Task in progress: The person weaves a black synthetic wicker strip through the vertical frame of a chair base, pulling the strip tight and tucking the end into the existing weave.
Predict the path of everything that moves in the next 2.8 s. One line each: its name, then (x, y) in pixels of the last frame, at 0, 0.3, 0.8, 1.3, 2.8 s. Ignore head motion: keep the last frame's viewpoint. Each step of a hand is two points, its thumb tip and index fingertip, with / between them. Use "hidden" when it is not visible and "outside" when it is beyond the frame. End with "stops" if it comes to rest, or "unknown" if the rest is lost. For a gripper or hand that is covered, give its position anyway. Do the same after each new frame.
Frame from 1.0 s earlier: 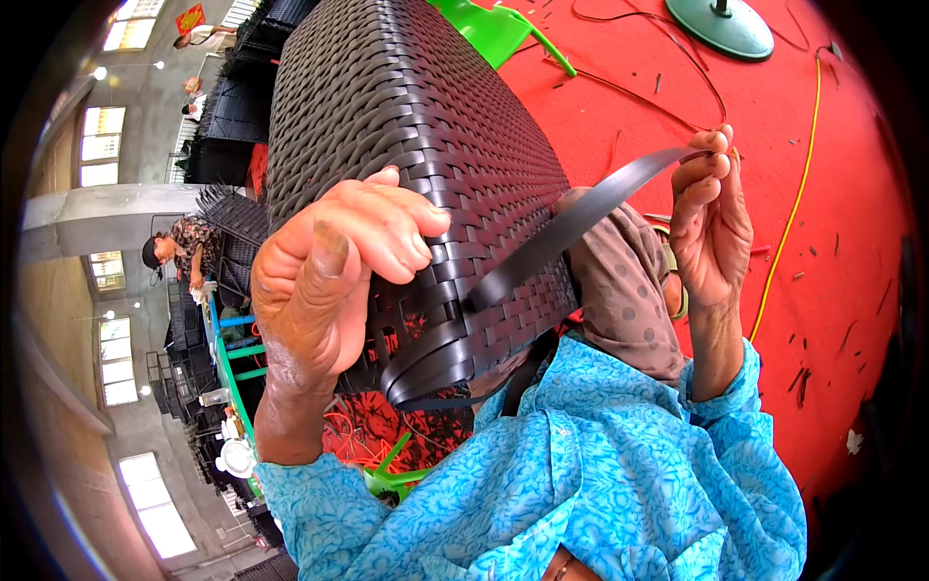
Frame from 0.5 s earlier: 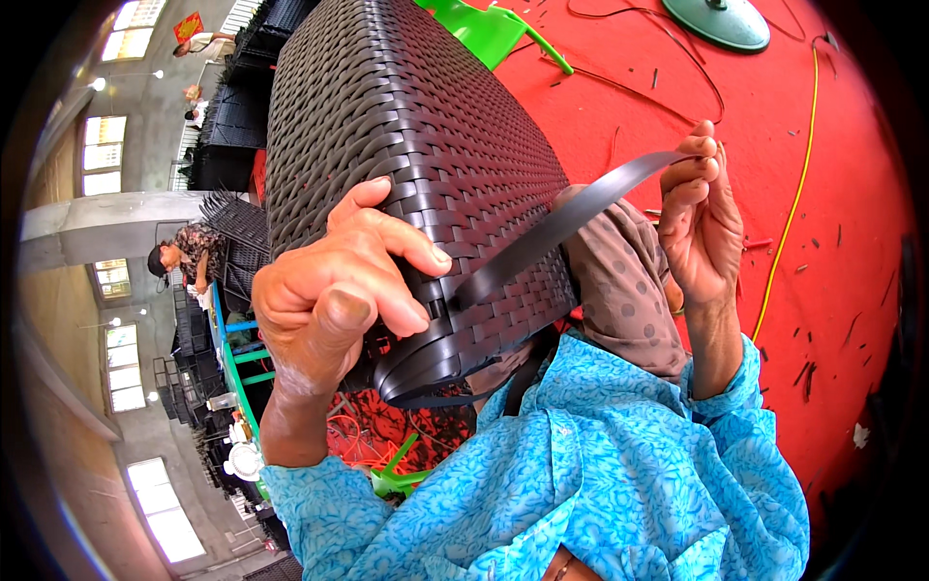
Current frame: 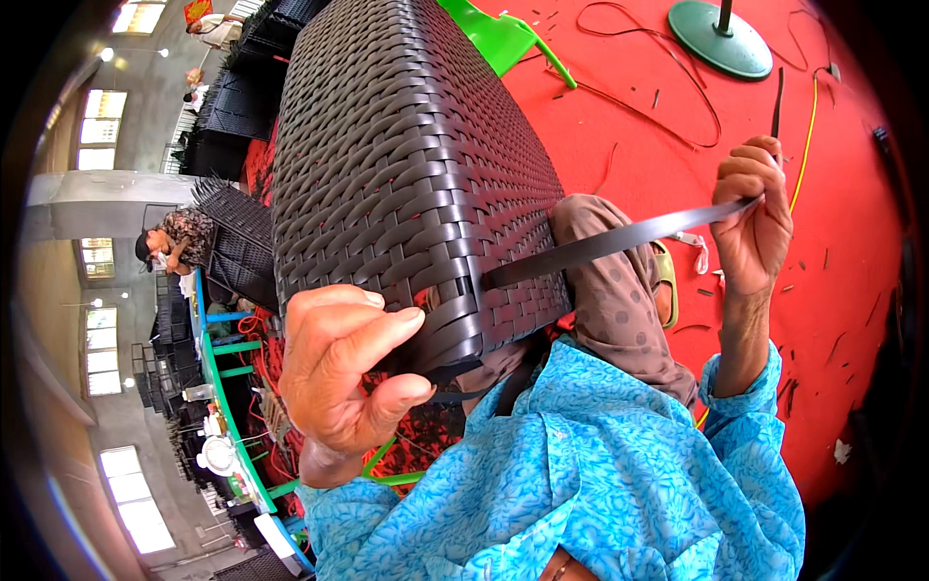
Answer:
black synthetic wicker strip: (646, 229) (638, 264) (576, 262) (488, 241) (541, 322)
left hand: (451, 392)/(405, 309) (453, 408)/(418, 316) (411, 361)/(359, 273) (436, 283)/(413, 247) (417, 319)/(419, 282)
right hand: (783, 159)/(775, 134) (737, 170)/(698, 141) (605, 273)/(617, 229) (555, 252)/(516, 194) (474, 273)/(505, 296)

